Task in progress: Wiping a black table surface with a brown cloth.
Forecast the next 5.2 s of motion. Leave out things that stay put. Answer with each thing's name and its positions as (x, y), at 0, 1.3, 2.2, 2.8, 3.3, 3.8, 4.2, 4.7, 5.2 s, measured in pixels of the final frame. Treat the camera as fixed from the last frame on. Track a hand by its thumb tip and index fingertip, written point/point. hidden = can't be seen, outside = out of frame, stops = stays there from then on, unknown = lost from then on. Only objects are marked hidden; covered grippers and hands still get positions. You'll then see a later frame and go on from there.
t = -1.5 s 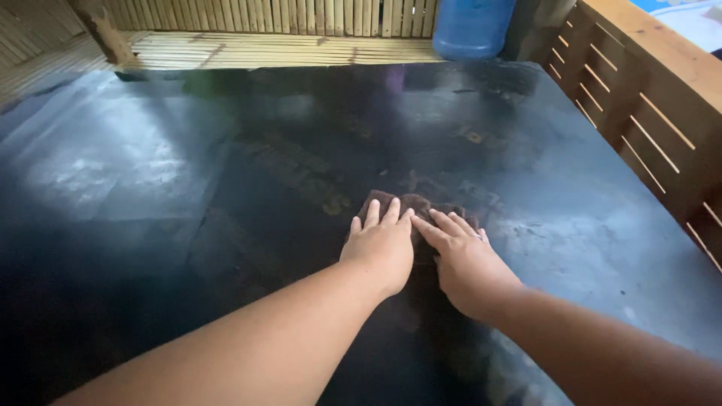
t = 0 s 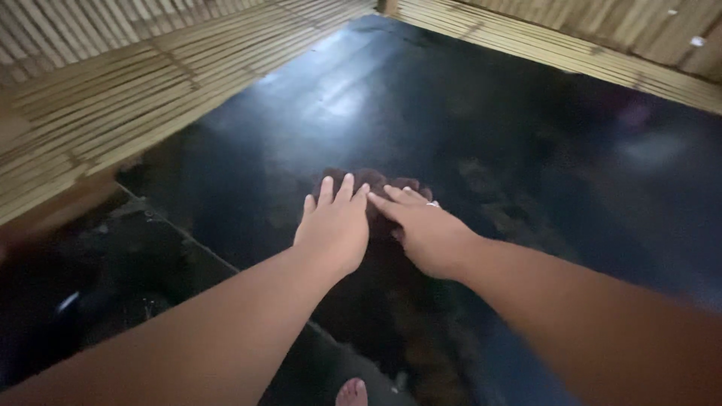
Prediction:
brown cloth: (377, 203) (378, 144) (385, 138) (615, 308) (683, 299) outside (674, 269) (705, 353) outside
left hand: (353, 228)/(361, 184) (360, 155)/(373, 129) (366, 148)/(380, 122) (578, 312)/(603, 272) (641, 289)/(681, 259) (688, 262)/outside (637, 263)/(668, 231) (653, 350)/(690, 310) outside
right hand: (399, 234)/(373, 192) (391, 164)/(375, 131) (396, 158)/(381, 126) (621, 371)/(611, 292) (692, 347)/(690, 281) outside (690, 315)/(677, 252) outside/(702, 334) outside

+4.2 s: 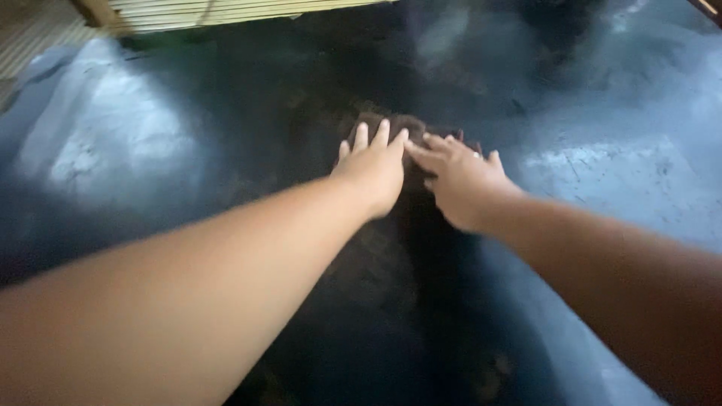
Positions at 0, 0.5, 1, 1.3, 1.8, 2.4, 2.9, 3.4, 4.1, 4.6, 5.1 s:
brown cloth: (412, 156) (446, 207) (478, 170) (486, 151) (484, 142) (594, 213) (581, 201) (537, 192) (187, 238) (222, 247) (237, 274)
left hand: (389, 164)/(400, 127) (419, 225)/(431, 181) (457, 180)/(471, 144) (466, 154)/(479, 121) (457, 155)/(474, 116) (572, 217)/(588, 177) (543, 210)/(582, 173) (514, 191)/(537, 160) (169, 271)/(168, 219) (211, 273)/(206, 226) (227, 306)/(221, 254)
right hand: (430, 184)/(407, 142) (470, 246)/(436, 195) (503, 210)/(479, 158) (503, 185)/(483, 136) (498, 170)/(476, 127) (609, 252)/(591, 190) (588, 246)/(583, 195) (554, 227)/(539, 177) (216, 258)/(170, 230) (253, 272)/(207, 242) (280, 303)/(230, 272)

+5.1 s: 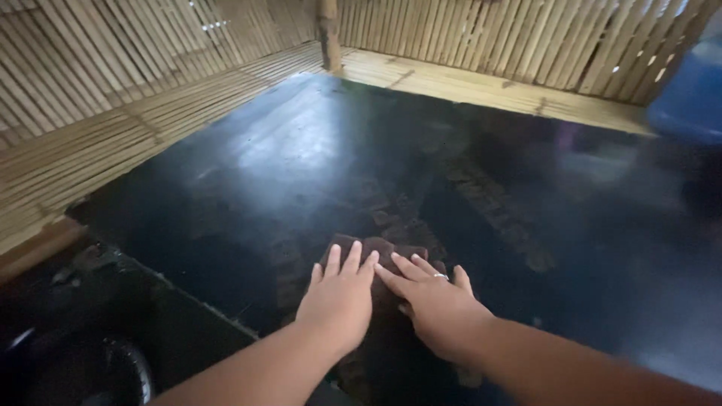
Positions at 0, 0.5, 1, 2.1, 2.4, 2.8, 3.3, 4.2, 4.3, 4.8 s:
brown cloth: (380, 271) (349, 215) (357, 159) (320, 233) (316, 214) (348, 167) (371, 118) (357, 159) (350, 173) (396, 218)
left hand: (362, 292)/(371, 252) (333, 228)/(342, 197) (340, 170)/(355, 145) (314, 251)/(319, 209) (342, 238)/(336, 201) (397, 183)/(363, 163) (402, 137)/(390, 116) (368, 186)/(376, 165) (360, 205)/(371, 180) (406, 280)/(426, 247)
right hand: (406, 309)/(378, 267) (367, 236)/(346, 206) (364, 176)/(354, 150) (335, 263)/(329, 222) (346, 236)/(350, 218) (407, 193)/(408, 179) (415, 195)/(413, 174) (408, 172)/(418, 145) (412, 173)/(423, 148) (492, 227)/(494, 202)

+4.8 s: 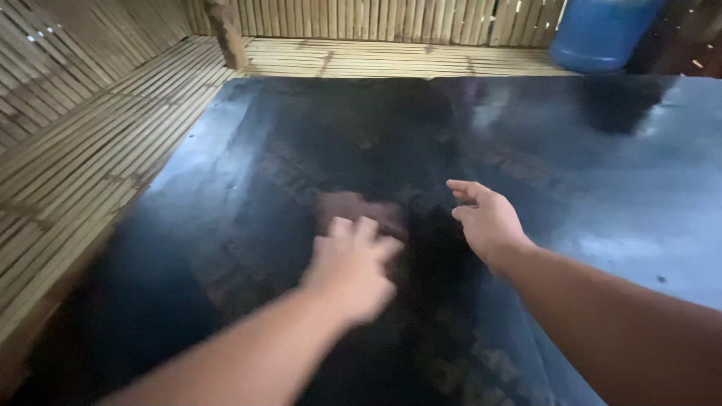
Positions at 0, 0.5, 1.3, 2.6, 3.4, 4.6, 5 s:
brown cloth: (359, 226) (272, 237) (223, 112) (442, 290) (430, 277) (451, 270) (453, 268)
left hand: (387, 290)/(397, 248) (307, 272)/(296, 234) (243, 119)/(245, 107) (452, 257)/(440, 222) (388, 228)/(356, 222) (339, 252)/(371, 246) (445, 250)/(437, 228)
right hand: (455, 211)/(449, 183) (381, 223)/(367, 199) (330, 210)/(318, 189) (541, 255)/(537, 232) (498, 266)/(506, 279) (572, 297)/(533, 288) (505, 253)/(485, 234)

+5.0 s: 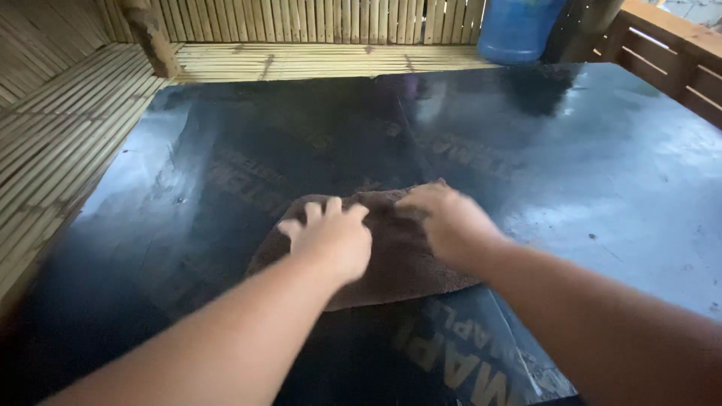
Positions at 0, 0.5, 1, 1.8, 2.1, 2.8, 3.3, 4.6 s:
brown cloth: (381, 248) (399, 243) (419, 222) (374, 208) (379, 226) (349, 256) (370, 254) (466, 225)
left hand: (367, 230)/(362, 210) (402, 250)/(388, 212) (421, 229)/(415, 192) (374, 212)/(369, 180) (378, 233)/(371, 195) (345, 265)/(332, 226) (363, 261)/(350, 224) (466, 233)/(452, 193)
right hand: (432, 229)/(414, 212) (416, 253)/(417, 213) (433, 234)/(441, 195) (386, 215)/(392, 180) (390, 238)/(394, 197) (367, 262)/(366, 220) (380, 261)/(384, 221) (480, 235)/(487, 196)

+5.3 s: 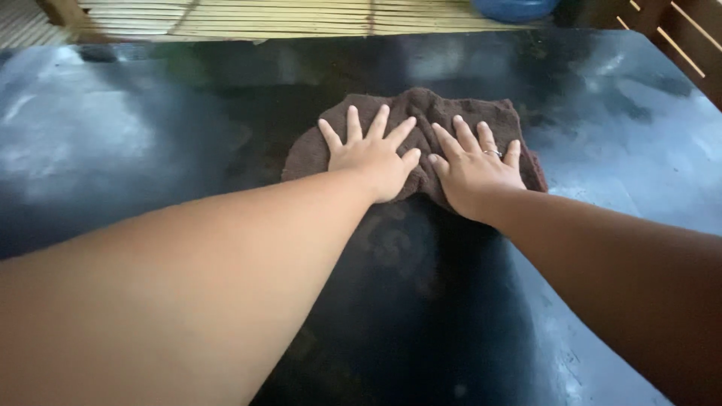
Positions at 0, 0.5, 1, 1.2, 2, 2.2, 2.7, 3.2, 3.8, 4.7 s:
brown cloth: (417, 150) (410, 212) (422, 181) (427, 172) (420, 207) (419, 219) (451, 225) (380, 216) (194, 230) (530, 248)
left hand: (415, 154)/(408, 115) (404, 220)/(396, 169) (419, 191)/(412, 147) (425, 183)/(416, 139) (416, 214)/(403, 170) (413, 226)/(400, 179) (447, 234)/(434, 185) (371, 225)/(358, 178) (186, 243)/(157, 196) (530, 251)/(524, 201)
right hand: (433, 160)/(439, 122) (425, 230)/(431, 178) (432, 195)/(437, 149) (437, 184)/(447, 142) (436, 222)/(444, 177) (435, 233)/(442, 185) (466, 242)/(473, 194) (397, 232)/(408, 184) (213, 242)/(211, 194) (545, 269)/(560, 225)

